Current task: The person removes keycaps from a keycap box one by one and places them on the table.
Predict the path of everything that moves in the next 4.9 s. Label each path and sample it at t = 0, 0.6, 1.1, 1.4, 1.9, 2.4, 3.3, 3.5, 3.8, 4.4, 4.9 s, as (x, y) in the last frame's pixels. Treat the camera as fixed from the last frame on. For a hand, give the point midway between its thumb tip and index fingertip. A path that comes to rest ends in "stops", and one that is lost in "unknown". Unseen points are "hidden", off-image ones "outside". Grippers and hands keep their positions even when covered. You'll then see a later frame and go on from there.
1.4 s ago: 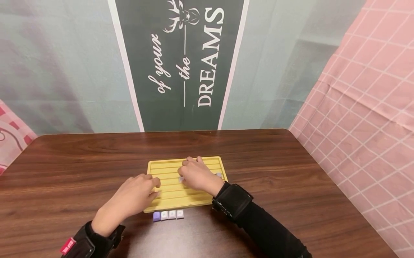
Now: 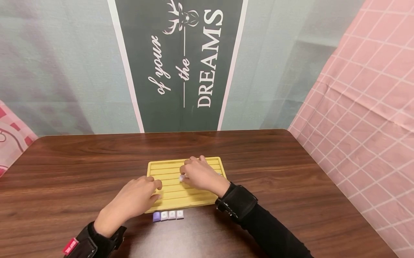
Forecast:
white keycap: (182, 178) (188, 181) (189, 186) (190, 192) (188, 203) (188, 210) stops
left hand: (161, 197) (162, 196) (164, 197) (164, 198) (167, 200) (171, 210) (173, 216) (173, 216) (174, 217) (174, 218) (173, 209)
right hand: (186, 183) (191, 184) (192, 189) (193, 196) (192, 206) (194, 214) (194, 218) (195, 218) (195, 216) (195, 216) (195, 208)

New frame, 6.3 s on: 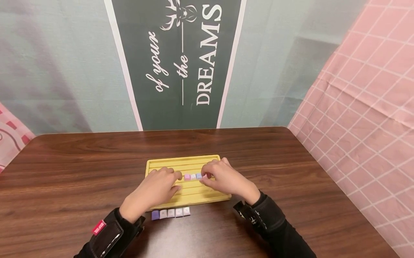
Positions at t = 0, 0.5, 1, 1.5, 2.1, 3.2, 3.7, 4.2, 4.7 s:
pink keycap: (188, 177) (188, 177) (188, 177) (189, 177) (189, 179) (191, 194) (192, 202) (194, 208) (195, 210)
left hand: (183, 187) (187, 180) (190, 176) (188, 177) (190, 180) (192, 195) (193, 205) (197, 209) (197, 210)
right hand: (205, 183) (208, 179) (210, 178) (211, 178) (214, 177) (209, 183) (206, 185) (205, 191) (207, 195)

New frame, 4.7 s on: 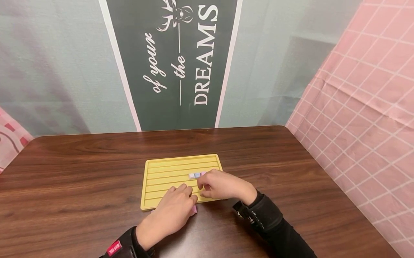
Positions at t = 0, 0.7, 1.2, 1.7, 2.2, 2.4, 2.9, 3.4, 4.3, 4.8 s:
left hand: (196, 210) (195, 210) (195, 210) (192, 208) (193, 198) (193, 195) (182, 187) (175, 184) (172, 187) (171, 188)
right hand: (206, 195) (206, 188) (209, 181) (212, 178) (214, 176) (214, 175) (212, 177) (208, 177) (196, 179) (194, 180)

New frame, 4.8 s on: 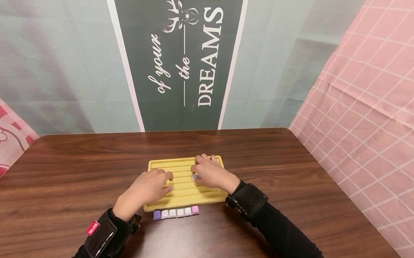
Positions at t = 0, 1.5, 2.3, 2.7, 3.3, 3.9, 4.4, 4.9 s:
white keycap: (195, 177) (196, 176) (200, 189) (202, 197) (202, 207) stops
left hand: (174, 188) (176, 189) (179, 191) (182, 194) (187, 199) (187, 200) (188, 203) (189, 203)
right hand: (197, 181) (198, 181) (204, 193) (206, 202) (208, 211) stops

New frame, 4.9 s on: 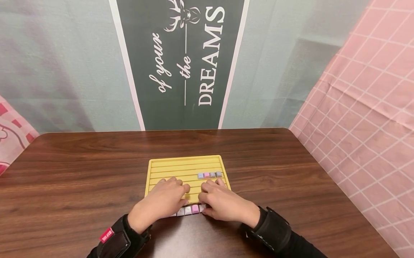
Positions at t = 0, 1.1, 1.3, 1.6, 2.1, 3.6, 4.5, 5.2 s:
left hand: (189, 202) (189, 198) (190, 197) (192, 194) (196, 183) (201, 177) stops
right hand: (209, 212) (210, 193) (212, 190) (215, 186) (219, 181) (222, 178) (226, 180) (228, 180)

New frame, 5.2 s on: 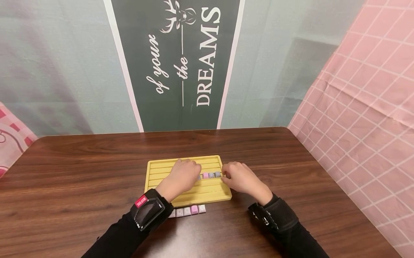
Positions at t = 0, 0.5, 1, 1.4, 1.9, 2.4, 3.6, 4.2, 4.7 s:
light blue keycap: (200, 178) (205, 190) (211, 206) (213, 209) (213, 209) (213, 209) (209, 207) (209, 207) (212, 209)
left hand: (198, 176) (206, 188) (213, 205) (216, 208) (215, 207) (215, 208) (206, 190) (211, 199) (216, 206)
right hand: (227, 180) (223, 184) (219, 194) (219, 196) (220, 197) (221, 197) (221, 192) stops

